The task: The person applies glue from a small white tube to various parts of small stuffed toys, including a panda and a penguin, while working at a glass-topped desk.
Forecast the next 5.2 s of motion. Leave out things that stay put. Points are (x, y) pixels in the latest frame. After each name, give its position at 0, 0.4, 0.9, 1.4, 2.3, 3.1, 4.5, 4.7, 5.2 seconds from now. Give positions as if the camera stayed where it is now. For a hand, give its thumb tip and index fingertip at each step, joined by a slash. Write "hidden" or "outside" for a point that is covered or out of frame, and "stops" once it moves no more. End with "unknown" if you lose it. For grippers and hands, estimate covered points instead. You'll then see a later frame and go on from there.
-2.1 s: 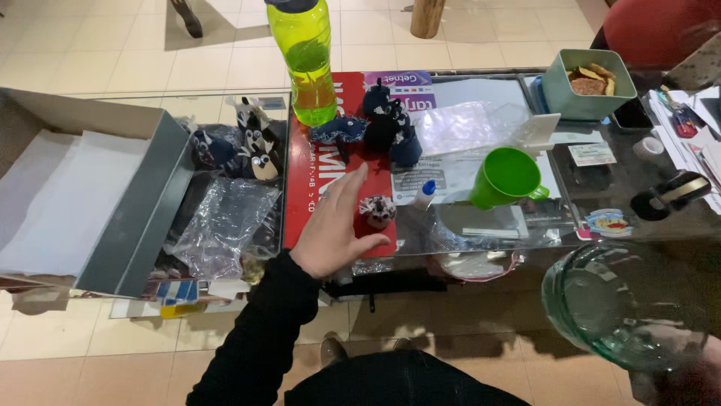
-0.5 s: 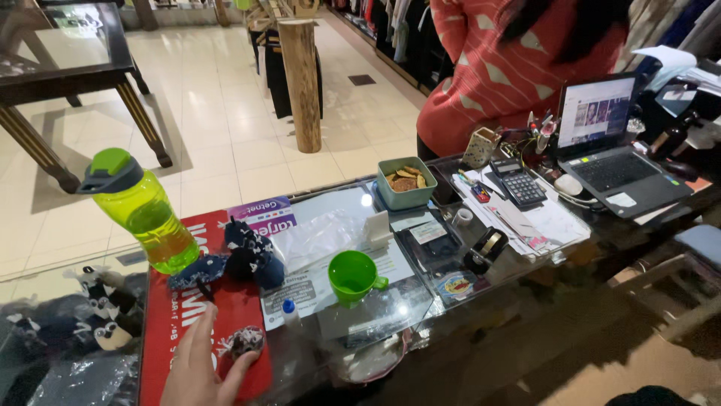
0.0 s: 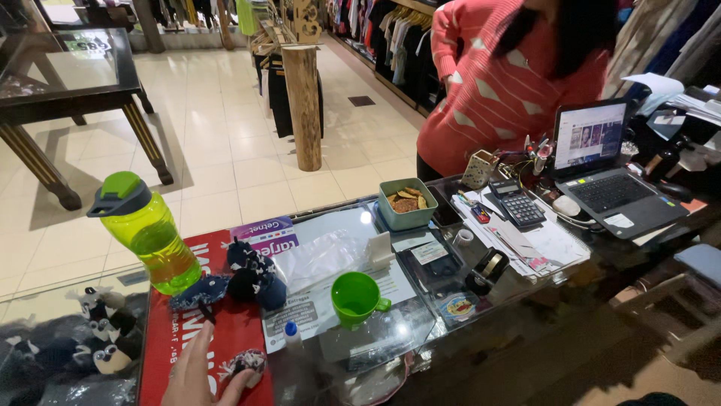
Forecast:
clear glass mug: hidden hidden (467, 298) (453, 289) (445, 291) stops
maroon-and-white patterned stuffed toy: (247, 365) (247, 365) (247, 365) (247, 365) (243, 369) (278, 397) (288, 388) (282, 389) (279, 386)
left hand: (251, 372)/(205, 323) (246, 392)/(208, 333) (251, 400)/(207, 344) (257, 398)/(214, 343) (256, 388)/(226, 342) (223, 388)/(233, 374) (237, 400)/(235, 384) (251, 397)/(250, 385) (222, 365)/(220, 356)

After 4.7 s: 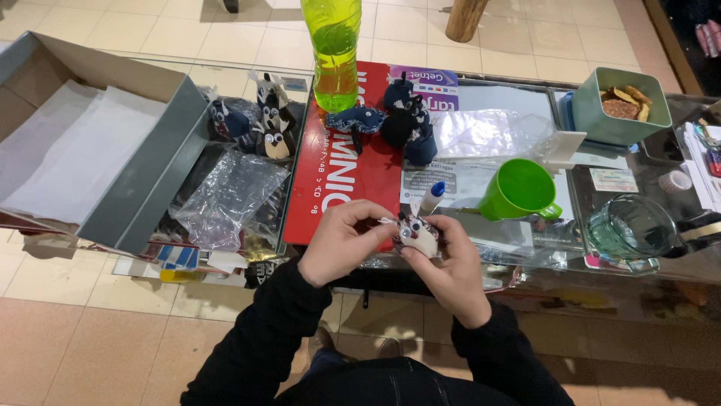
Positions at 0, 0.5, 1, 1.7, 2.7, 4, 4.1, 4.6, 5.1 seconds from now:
maroon-and-white patterned stuffed toy: (418, 237) (410, 233) (392, 224) (370, 206) stops
small white glue bottle with blue tip: (431, 198) (431, 198) (431, 198) (443, 207) (448, 215) (447, 202) (446, 201) (446, 199) (448, 194)
left hand: (396, 230)/(397, 219) (377, 190)/(378, 182) (407, 245)/(402, 184) (397, 240)/(373, 178) (364, 213)/(414, 217) (364, 211)/(414, 215) (363, 210)/(413, 214) (370, 210)/(416, 216) (371, 205)/(417, 212)
right hand: (407, 250)/(426, 220) (400, 244)/(421, 220) (392, 246)/(408, 219) (430, 215)/(442, 195) (430, 211)/(447, 195) (430, 194)/(443, 186) (427, 194)/(442, 185) (417, 193)/(449, 189) (421, 184)/(449, 188)

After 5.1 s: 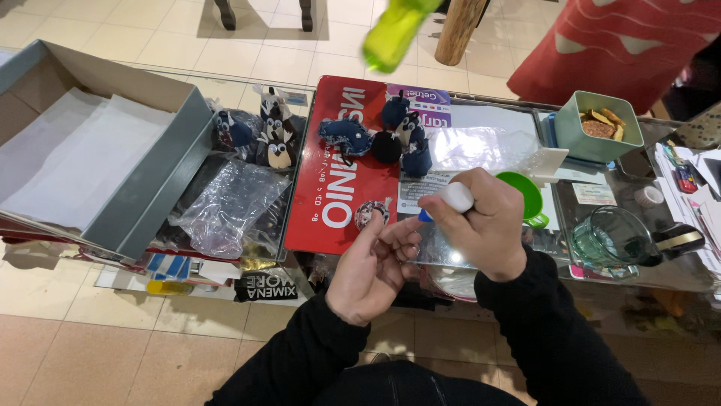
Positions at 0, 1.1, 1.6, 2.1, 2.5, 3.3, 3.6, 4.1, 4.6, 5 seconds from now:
maroon-and-white patterned stuffed toy: (372, 215) (372, 215) (372, 215) (372, 215) (372, 215) (372, 215) (372, 215) (372, 215) (379, 257) (382, 266)
small white glue bottle with blue tip: (452, 201) (455, 209) (455, 204) (451, 217) (462, 219) (439, 214) (422, 203) stops
left hand: (375, 213)/(419, 220) (371, 213)/(417, 219) (377, 216)/(419, 222) (386, 214)/(406, 216) (385, 211)/(413, 218) (355, 218)/(355, 214) (349, 220)/(345, 213) (340, 215)/(339, 217) (352, 237)/(349, 203) (377, 242)/(377, 229)
right hand: (426, 192)/(452, 196) (433, 203)/(454, 203) (434, 198)/(455, 199) (458, 208)/(457, 207) (469, 213)/(470, 207) (421, 224)/(435, 202) (405, 214)/(427, 198) (356, 246)/(389, 215) (376, 272)/(364, 240) (392, 282)/(372, 257)

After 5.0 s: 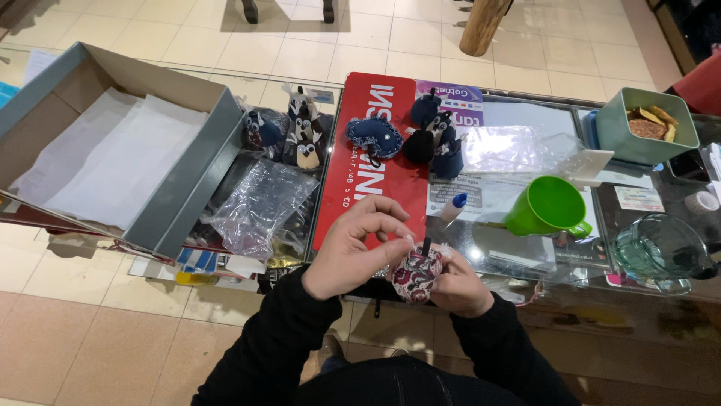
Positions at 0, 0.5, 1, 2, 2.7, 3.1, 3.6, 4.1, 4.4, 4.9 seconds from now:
maroon-and-white patterned stuffed toy: (416, 274) (415, 278) (418, 276) (429, 243) (426, 246) (427, 247) (417, 252) (425, 252) stops
left hand: (411, 249)/(411, 235) (405, 242)/(405, 238) (398, 226)/(407, 223) (412, 239)/(402, 221) (407, 238)/(402, 232) (388, 222)/(395, 219) (406, 234)/(404, 226) (383, 221)/(380, 220) (405, 238)/(401, 231) (407, 237)/(402, 232)
right hand: (423, 288)/(402, 261) (429, 289)/(401, 261) (430, 292)/(404, 260) (413, 254)/(441, 231) (415, 258)/(435, 238) (413, 257)/(439, 242) (405, 274)/(431, 220) (413, 264)/(426, 242) stops

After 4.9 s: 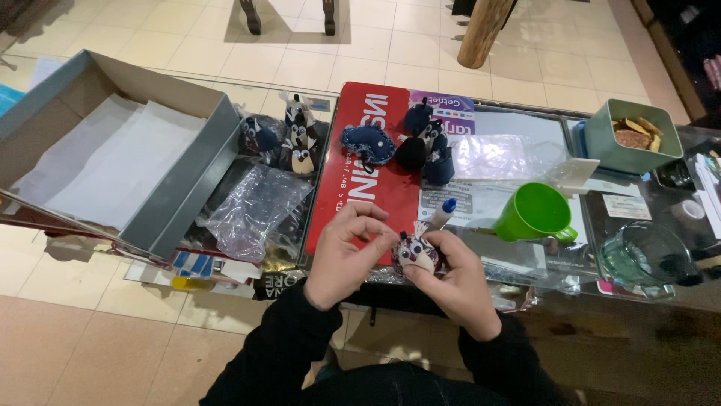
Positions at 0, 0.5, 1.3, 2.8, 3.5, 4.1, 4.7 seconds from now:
maroon-and-white patterned stuffed toy: (416, 256) (416, 258) (418, 261) (426, 255) (416, 265) (426, 263) (522, 309)
left hand: (398, 238)/(393, 233) (397, 252)/(392, 232) (394, 241)/(396, 240) (405, 244)/(396, 222) (403, 232)/(404, 244) (407, 231)/(411, 241) (536, 214)/(533, 207)
right hand: (405, 268)/(418, 245) (406, 275)/(411, 249) (407, 274)/(422, 249) (412, 269)/(429, 251) (407, 277)/(420, 256) (415, 276)/(431, 260) (514, 319)/(529, 300)

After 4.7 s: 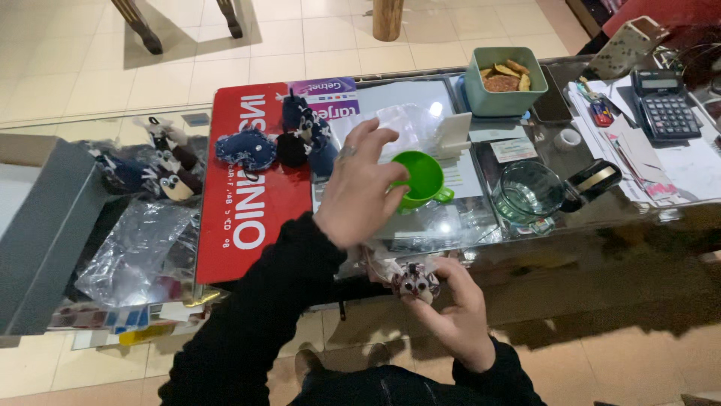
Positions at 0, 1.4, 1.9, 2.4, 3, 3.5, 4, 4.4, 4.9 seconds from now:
maroon-and-white patterned stuffed toy: (416, 282) (448, 256) (419, 241) (377, 245) (295, 258) (303, 247) (292, 255) (300, 253) (288, 261)
left hand: (405, 186)/(400, 179) (410, 167)/(411, 168) (419, 168)/(411, 167) (389, 223)/(378, 213) (297, 227)/(295, 226) (264, 214)/(272, 208) (261, 239)/(254, 243) (218, 222)/(225, 229) (228, 228)/(253, 242)
right hand: (410, 294)/(420, 272) (442, 267)/(455, 248) (408, 251)/(430, 235) (361, 247)/(379, 224) (287, 268)/(301, 240) (295, 266)/(310, 240) (293, 265)/(311, 243) (293, 270)/(307, 244) (295, 271)/(307, 247)

